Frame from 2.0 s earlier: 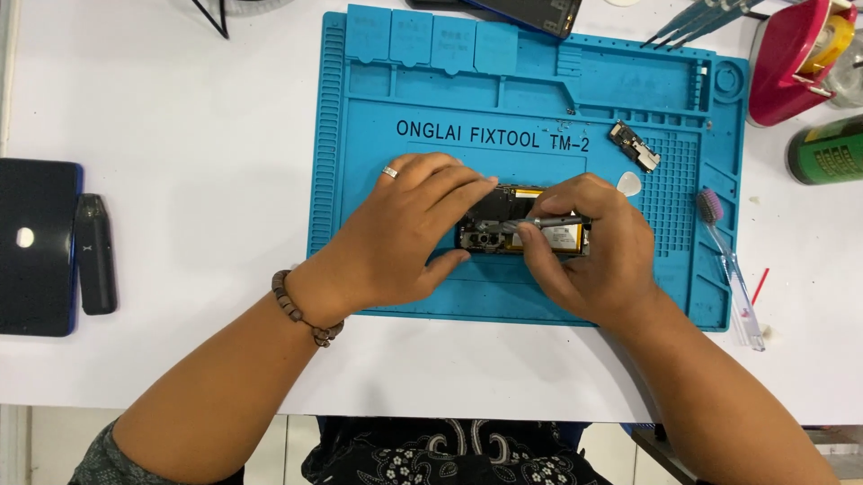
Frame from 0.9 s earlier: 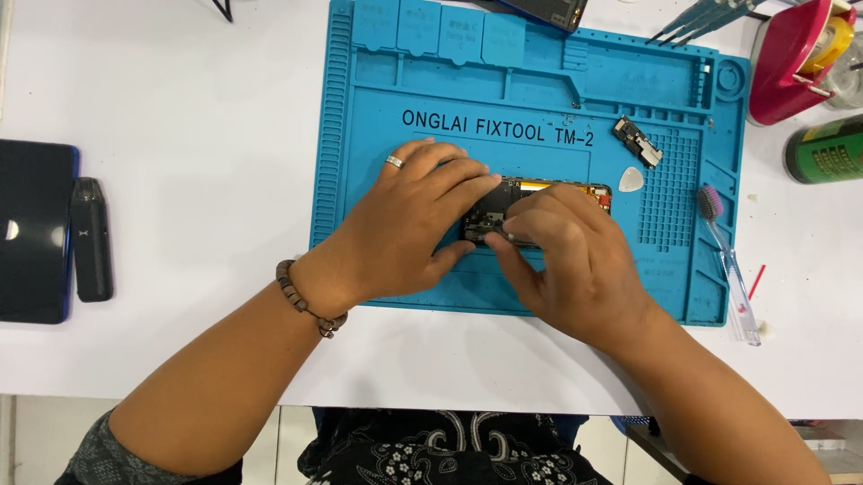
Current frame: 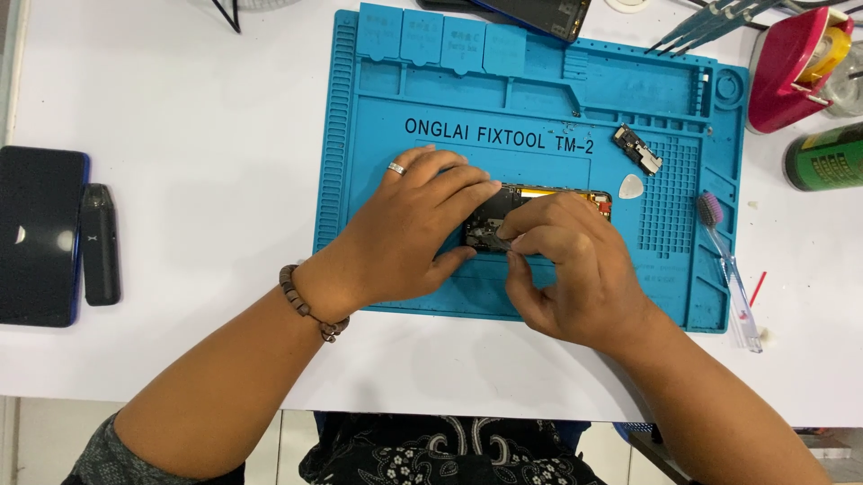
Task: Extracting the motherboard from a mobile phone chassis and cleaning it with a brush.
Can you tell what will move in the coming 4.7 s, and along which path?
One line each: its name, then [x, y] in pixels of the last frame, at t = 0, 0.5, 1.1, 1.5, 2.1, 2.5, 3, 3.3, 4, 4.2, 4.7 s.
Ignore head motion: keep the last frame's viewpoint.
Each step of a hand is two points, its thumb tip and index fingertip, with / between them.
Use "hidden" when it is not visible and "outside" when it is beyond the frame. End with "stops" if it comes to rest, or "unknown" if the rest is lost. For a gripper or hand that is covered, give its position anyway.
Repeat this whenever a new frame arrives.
silver precision screwdriver: [512, 245] [517, 242] [522, 243] [512, 247] [508, 246] [531, 240] [541, 239] [559, 227] [747, 190] [723, 189] [557, 215]
left hand: [475, 254]/[496, 190] [473, 253]/[497, 182] [475, 251]/[498, 184] [474, 253]/[497, 185] [472, 254]/[495, 186] [473, 255]/[497, 186] [475, 253]/[496, 193] [482, 229]/[486, 230] [558, 140]/[559, 133] [554, 126]/[558, 125] [473, 251]/[495, 181]
right hand: [519, 245]/[524, 246] [501, 241]/[530, 242] [494, 252]/[536, 241] [509, 256]/[523, 251] [523, 241]/[515, 252] [510, 241]/[544, 243] [529, 228]/[566, 234] [559, 224]/[602, 225] [756, 169]/[812, 186] [726, 170]/[782, 180] [540, 206]/[570, 198]

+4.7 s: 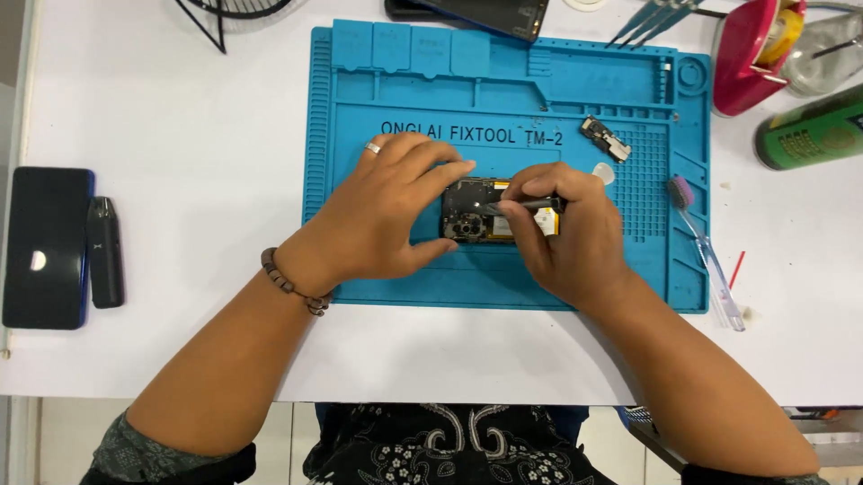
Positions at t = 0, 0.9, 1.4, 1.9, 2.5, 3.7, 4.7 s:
silver precision screwdriver: [526, 205] [499, 206] [480, 197] stops
right hand: [510, 197]/[536, 187] [480, 206]/[494, 191] [475, 206]/[477, 194] [467, 193]/[494, 198] [449, 203]/[494, 195] [461, 218]/[470, 192] [463, 201]/[479, 194]

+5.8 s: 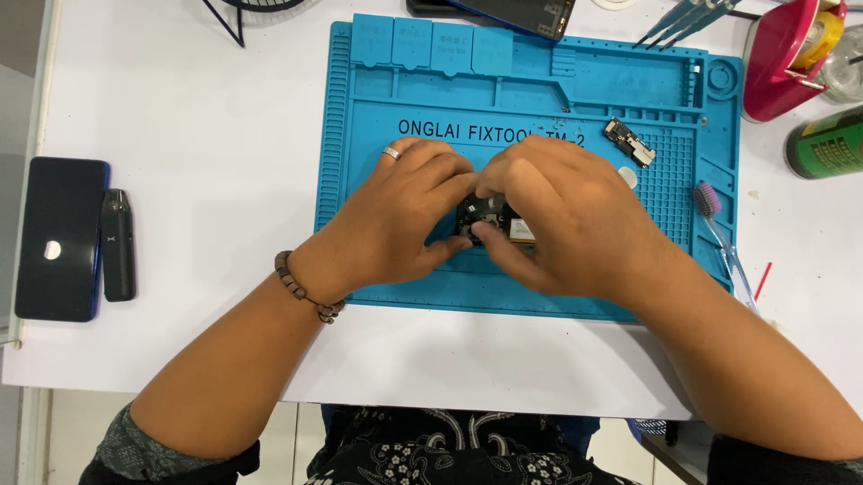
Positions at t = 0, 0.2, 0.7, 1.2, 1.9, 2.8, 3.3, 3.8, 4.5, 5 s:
right hand: [478, 220]/[490, 195] [475, 199]/[503, 196] [478, 216]/[488, 192] [493, 205]/[487, 198] [464, 213]/[491, 190] [488, 206]/[500, 192] [473, 207]/[506, 182] [502, 209]/[490, 199] [483, 212]/[496, 186] [507, 207]/[493, 195]

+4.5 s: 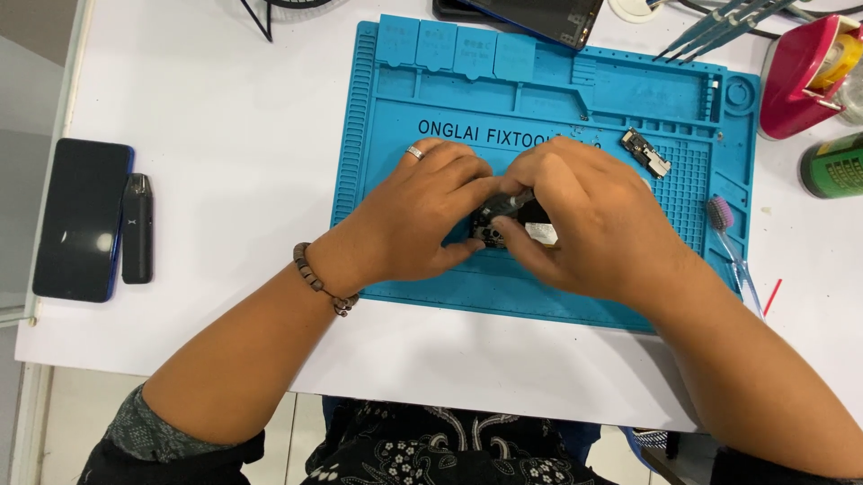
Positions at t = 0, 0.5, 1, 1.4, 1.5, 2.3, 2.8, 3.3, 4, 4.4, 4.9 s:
right hand: [499, 214]/[515, 189] [524, 210]/[512, 197] [520, 207]/[521, 197] [502, 201]/[527, 194] [509, 201]/[524, 198] [511, 208]/[514, 197] [517, 207]/[516, 201] [503, 201]/[523, 190] [506, 200]/[523, 191] [487, 209]/[529, 188] [518, 210]/[515, 195]

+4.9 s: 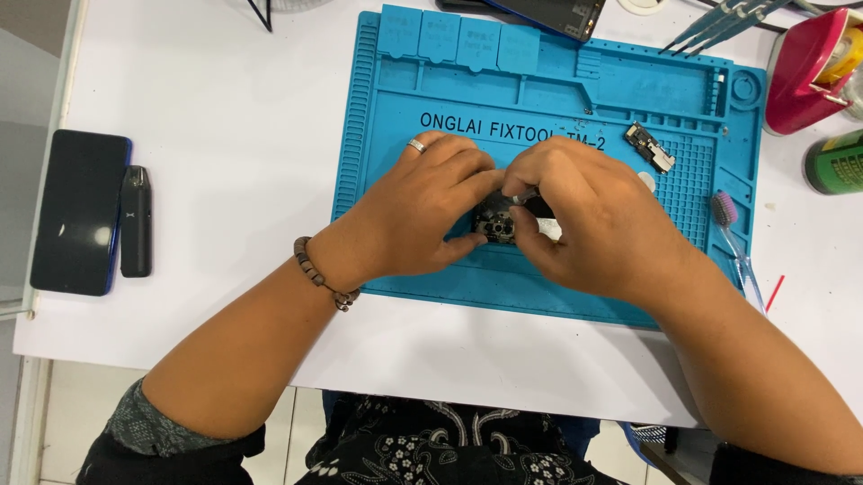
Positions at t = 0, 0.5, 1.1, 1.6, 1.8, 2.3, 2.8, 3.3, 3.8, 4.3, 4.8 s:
silver precision screwdriver: [522, 197] [626, 149] [665, 166] [644, 180] [638, 189] [630, 187] [675, 199] [677, 218] [664, 225] [672, 232] hidden
opened phone chassis with battery: [539, 220] [547, 216] [550, 213] [551, 212] [550, 212] [551, 213] [552, 213] [557, 214] [557, 214] [560, 210] [551, 211]
left hand: [482, 241]/[497, 193] [485, 236]/[511, 176] [483, 237]/[512, 175] [484, 236]/[512, 177] [484, 239]/[513, 178] [505, 247]/[525, 183] [542, 215]/[559, 183] [520, 189]/[529, 194] [508, 189]/[518, 193] [499, 191]/[509, 188] [485, 243]/[513, 162]
right hand: [521, 206]/[519, 190] [613, 158]/[662, 141] [666, 175]/[670, 163] [648, 194]/[620, 147] [639, 195]/[601, 153] [641, 203]/[594, 147] [702, 210]/[655, 154] [704, 228]/[668, 185] [683, 248]/[667, 207] [656, 239]/[671, 197] [580, 194]/[580, 161]

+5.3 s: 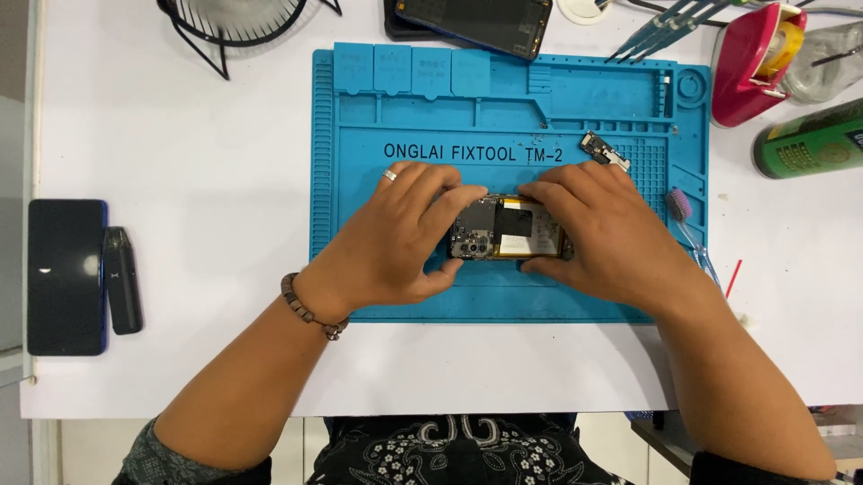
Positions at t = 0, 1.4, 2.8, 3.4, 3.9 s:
opened phone chassis with battery: [512, 228] [466, 244] [451, 247] stops
black motherboard cover: [473, 226] [489, 234] stops
left hand: [461, 254]/[479, 194] [482, 273]/[497, 189] [472, 245]/[491, 182] stops
right hand: [528, 273]/[522, 188] [503, 256]/[575, 281] [524, 245]/[523, 258] [515, 244]/[504, 245] [524, 234]/[513, 246]

